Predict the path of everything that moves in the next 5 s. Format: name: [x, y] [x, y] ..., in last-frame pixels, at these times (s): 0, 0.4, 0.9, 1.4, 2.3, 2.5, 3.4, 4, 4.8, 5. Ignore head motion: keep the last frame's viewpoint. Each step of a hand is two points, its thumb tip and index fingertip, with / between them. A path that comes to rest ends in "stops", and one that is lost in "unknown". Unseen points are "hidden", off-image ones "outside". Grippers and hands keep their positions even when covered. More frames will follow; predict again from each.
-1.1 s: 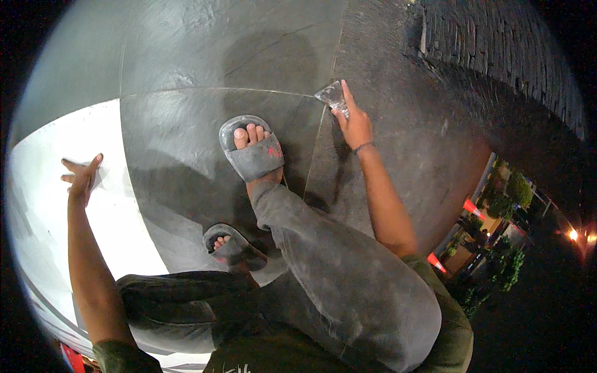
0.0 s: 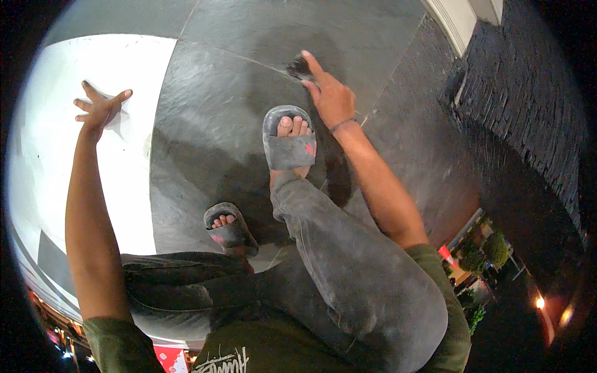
metal scraper: [300, 68] [317, 76] [296, 42] [356, 39] [325, 25] [359, 50] [271, 20] [325, 49] [258, 7] [240, 11]
left hand: [130, 92]/[84, 85] [137, 86]/[93, 77] [134, 185]/[106, 151] [186, 157]/[147, 126] [206, 182]/[174, 151] [207, 189]/[178, 161] [189, 224]/[165, 198] [201, 231]/[174, 207] stops
right hand: [305, 85]/[307, 55] [320, 88]/[325, 58] [306, 58]/[306, 27] [363, 52]/[361, 21] [333, 39]/[329, 6] [355, 62]/[355, 34] [286, 42]/[284, 7] [318, 56]/[320, 24] [279, 20]/outside [268, 18]/outside

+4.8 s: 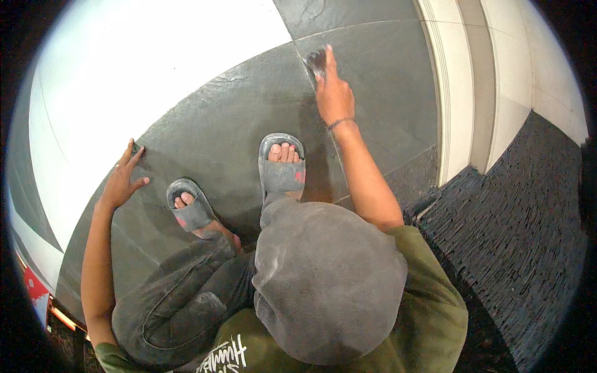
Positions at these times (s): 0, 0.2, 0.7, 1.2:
metal scraper: [317, 62] [306, 56] [348, 151] [322, 72]
left hand: [145, 183]/[141, 147] [143, 183]/[140, 147] [146, 185]/[142, 148] [146, 203]/[133, 175]
right hand: [321, 81]/[334, 51] [317, 74]/[317, 40] [352, 158]/[361, 131] [323, 91]/[331, 61]

